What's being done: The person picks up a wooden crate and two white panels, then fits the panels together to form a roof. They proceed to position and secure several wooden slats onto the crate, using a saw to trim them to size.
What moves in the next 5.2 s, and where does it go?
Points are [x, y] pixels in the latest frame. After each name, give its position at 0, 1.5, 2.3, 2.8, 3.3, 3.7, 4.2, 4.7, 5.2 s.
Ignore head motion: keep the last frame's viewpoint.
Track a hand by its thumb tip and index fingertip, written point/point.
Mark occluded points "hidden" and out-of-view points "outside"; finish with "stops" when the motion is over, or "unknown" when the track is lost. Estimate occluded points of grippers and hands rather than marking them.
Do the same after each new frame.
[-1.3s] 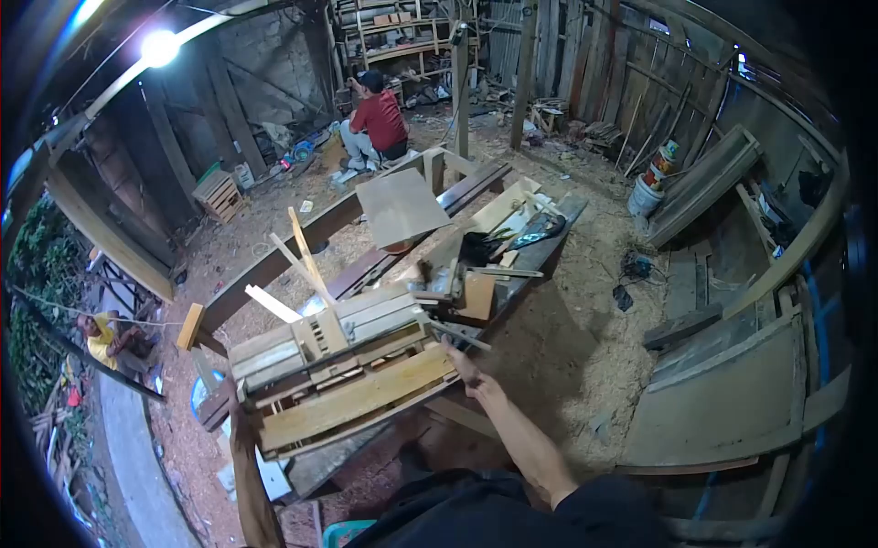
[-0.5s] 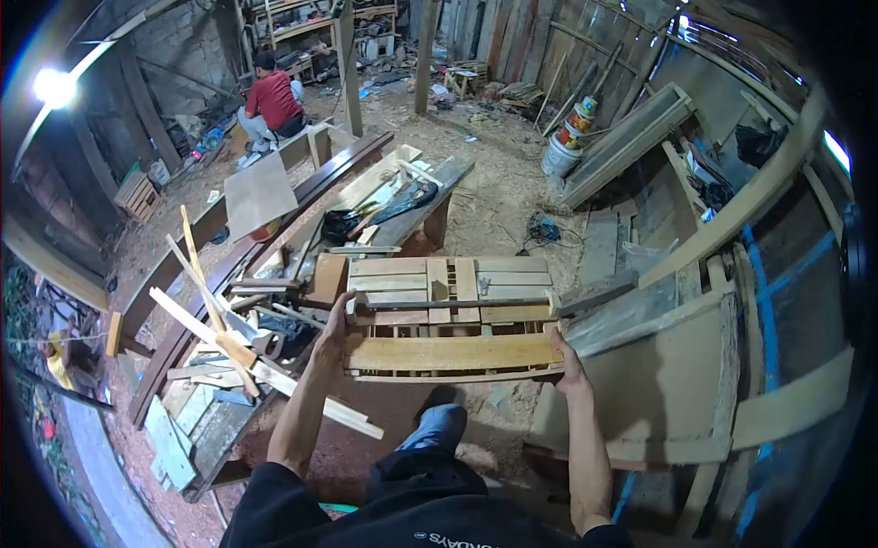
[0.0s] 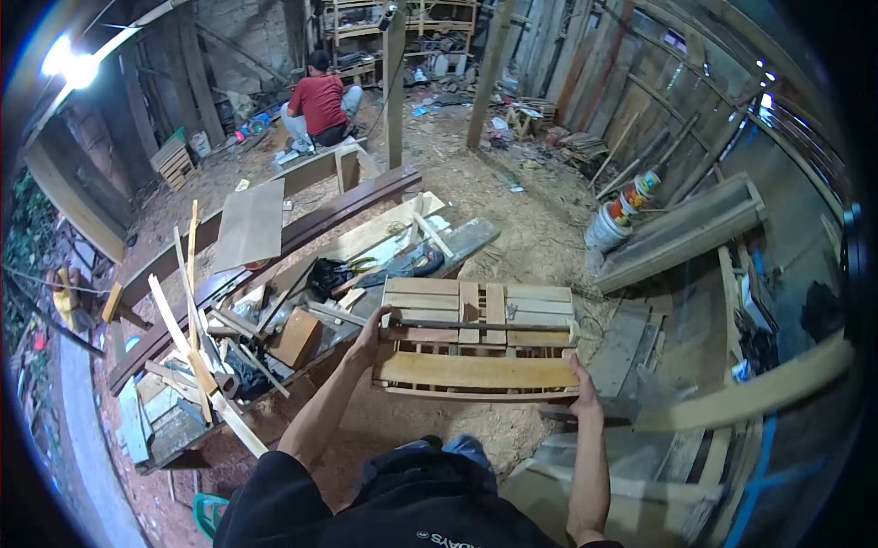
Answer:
slatted wooden crate: [476, 340] [461, 219] [462, 216] [447, 178] [418, 185] [424, 174] [476, 200] [478, 203] [451, 214]
left hand: [387, 306]/[405, 321] [468, 210]/[453, 219] [465, 233]/[459, 240] [468, 188]/[463, 189] [437, 206]/[434, 203] [460, 189]/[456, 188] [508, 216]/[502, 212] [503, 228]/[500, 222] unknown
right hand: [575, 358]/[563, 363] [473, 156]/[469, 163] [451, 156]/[452, 166] [422, 118]/[425, 132] [381, 137]/[390, 144] [389, 124]/[393, 128] [436, 152]/[442, 156] [441, 148]/[449, 154] [418, 160]/[421, 166]

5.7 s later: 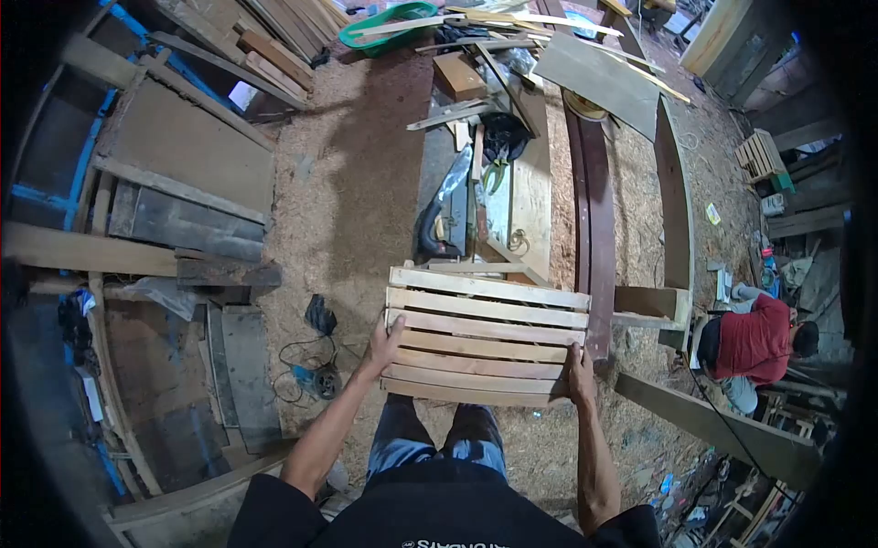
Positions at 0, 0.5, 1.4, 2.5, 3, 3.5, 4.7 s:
left hand: [401, 318]/[403, 308] [367, 318]/[369, 302] [255, 293]/[260, 297] [255, 90]/[259, 91] [268, 48]/[270, 50] outside outside
right hand: [576, 346]/[572, 344] [553, 384]/[577, 379] [361, 349]/[366, 354] [327, 114]/[335, 122] [356, 9]/[359, 14] outside outside

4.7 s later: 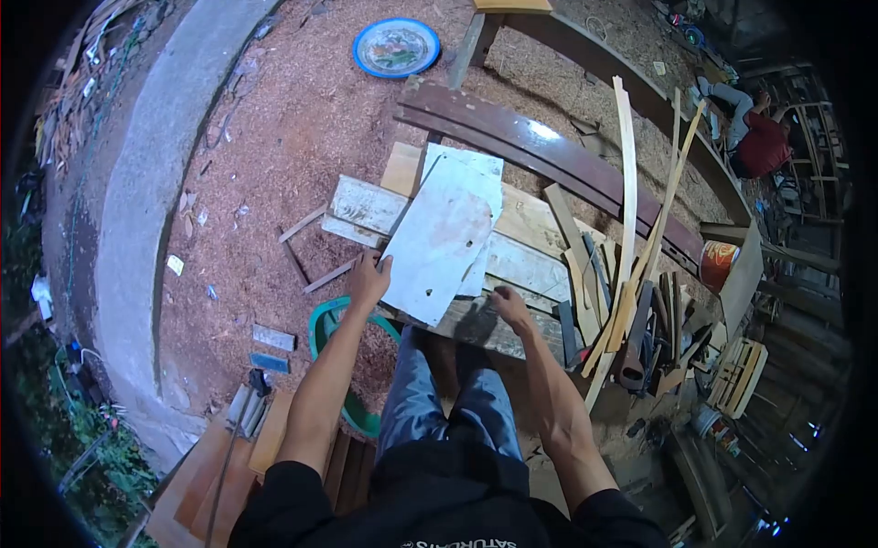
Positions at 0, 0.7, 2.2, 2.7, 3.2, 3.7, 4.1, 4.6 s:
white panel with dark holes: [436, 242] [464, 296] [671, 466] [709, 439] [728, 424] [745, 398] [746, 391] [749, 389]
white panel with chipped end: [477, 185] [523, 299] [668, 510] [706, 471] [732, 446] [750, 406] [747, 393] [744, 386]
left hand: [392, 258]/[378, 255] [428, 319]/[423, 313] [669, 480]/[659, 476] [706, 457]/[700, 452] [726, 441]/[722, 435] [744, 415]/[741, 408] [747, 405]/[742, 401] [748, 402]/[747, 397]
right hand: [493, 293]/[495, 287] [520, 349]/[524, 337] [647, 528]/[648, 521] [691, 492]/[692, 486] [723, 466]/[722, 461] [746, 427]/[744, 422] [750, 410]/[744, 409] [748, 401]/[744, 398]

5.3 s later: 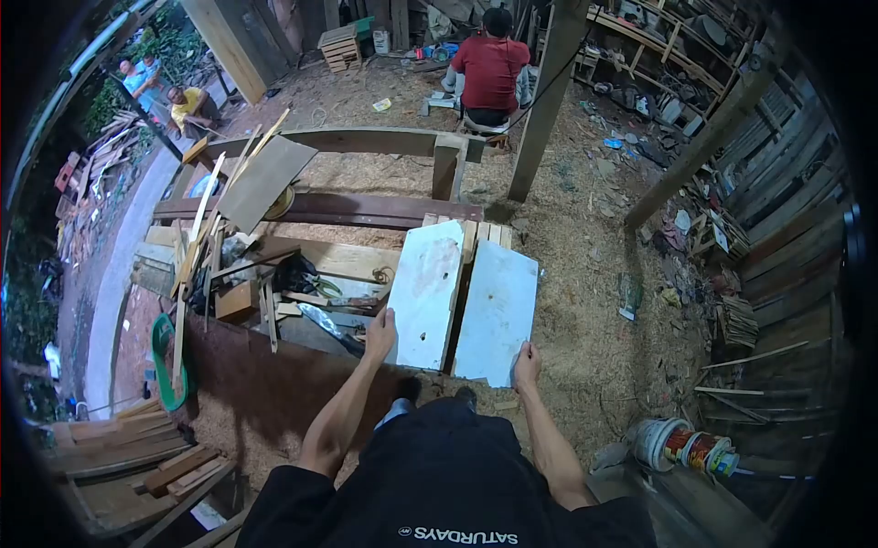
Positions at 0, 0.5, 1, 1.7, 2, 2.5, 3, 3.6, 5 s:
white panel with dark holes: [425, 295] [421, 296] [418, 297] [421, 289] [422, 282] [424, 287] [414, 294] [460, 286] [503, 309]
white panel with chipped end: [495, 312] [487, 307] [486, 306] [485, 300] [490, 293] [511, 318] [482, 302] [406, 307] [395, 309]
left hand: [392, 311]/[389, 307] [387, 313]/[388, 309] [386, 313]/[388, 309] [390, 305]/[393, 305] [392, 304]/[394, 303] [393, 306]/[392, 314] [387, 302]/[383, 304] [372, 300]/[382, 315] [364, 304]/[369, 305]
right hand: [526, 341]/[524, 344] [515, 333]/[511, 337] [513, 329]/[511, 334] [509, 324]/[510, 325] [505, 324]/[491, 327] [497, 342]/[481, 343] [500, 330]/[494, 337] [441, 331]/[446, 326] [511, 346]/[494, 353]

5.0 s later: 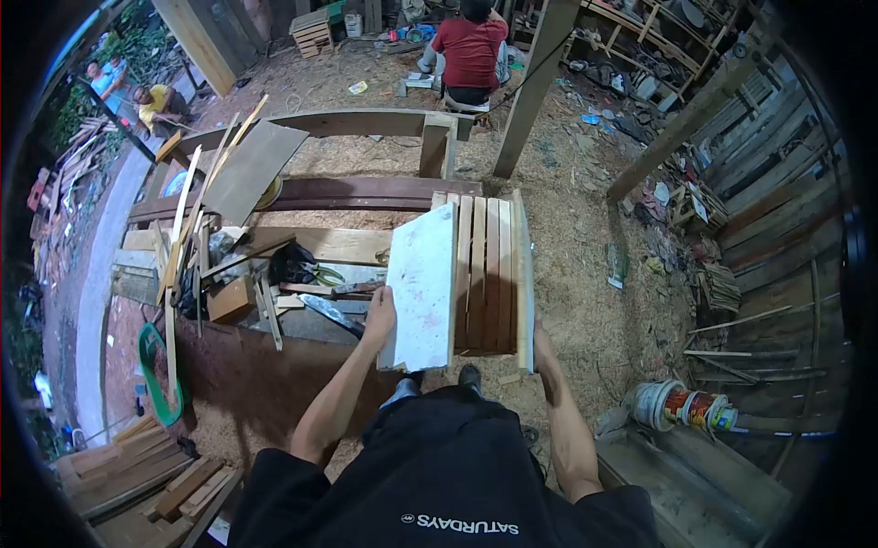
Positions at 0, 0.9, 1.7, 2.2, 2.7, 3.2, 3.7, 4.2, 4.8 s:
white panel with dark holes: [524, 281] [513, 271] [513, 267] [512, 269] [517, 263] [512, 259] stops
white panel with chipped end: [418, 289] [455, 271] [455, 270] [454, 273] [457, 264] [451, 263] [454, 261] [453, 265] [452, 267]
left hand: [387, 287]/[388, 288] [421, 266]/[420, 264] [422, 267]/[421, 267] [421, 268]/[418, 267] [423, 258]/[420, 255] [416, 262]/[416, 256] [424, 257]/[423, 257] [424, 259]/[423, 260] [421, 260]/[413, 255]
right hand: [533, 316]/[516, 325] [538, 295]/[521, 305] [535, 291]/[524, 295] [534, 293]/[535, 288] [534, 287]/[536, 282] [532, 284]/[536, 276] stops

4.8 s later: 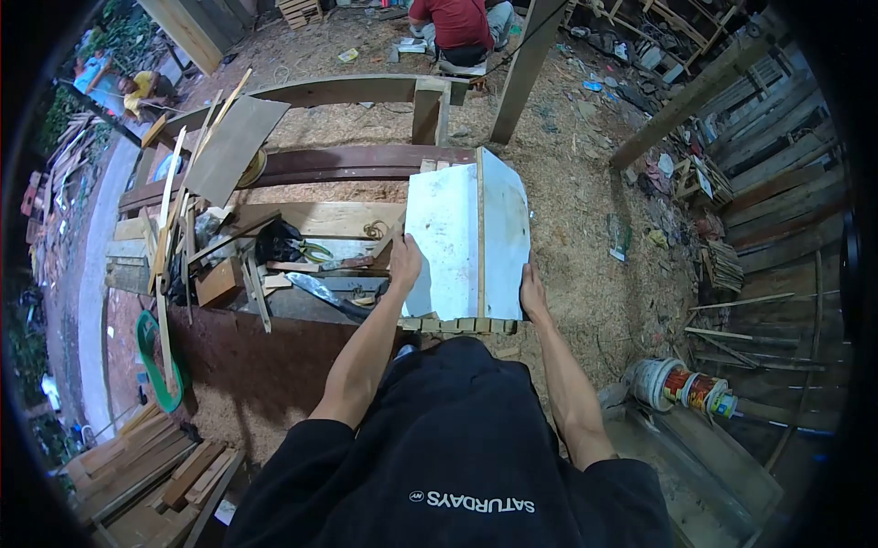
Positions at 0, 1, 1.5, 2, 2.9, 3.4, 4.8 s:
white panel with dark holes: [505, 236] [516, 252] [508, 246] [509, 242] [509, 240] [509, 250] [376, 285]
white panel with chipped end: [442, 242] [434, 246] [443, 247] [451, 243] [452, 240] [446, 237] [336, 312]
left hand: [408, 235]/[399, 230] [394, 242]/[395, 242] [401, 240]/[400, 235] [418, 235]/[414, 233] [421, 234]/[416, 228] [432, 235]/[416, 228] [329, 323]/[334, 311]
right hand: [527, 264]/[532, 251] [539, 279]/[543, 271] [530, 274]/[535, 263] [529, 272]/[530, 262] [527, 267]/[529, 259] [539, 273]/[547, 256] [420, 299]/[439, 275]

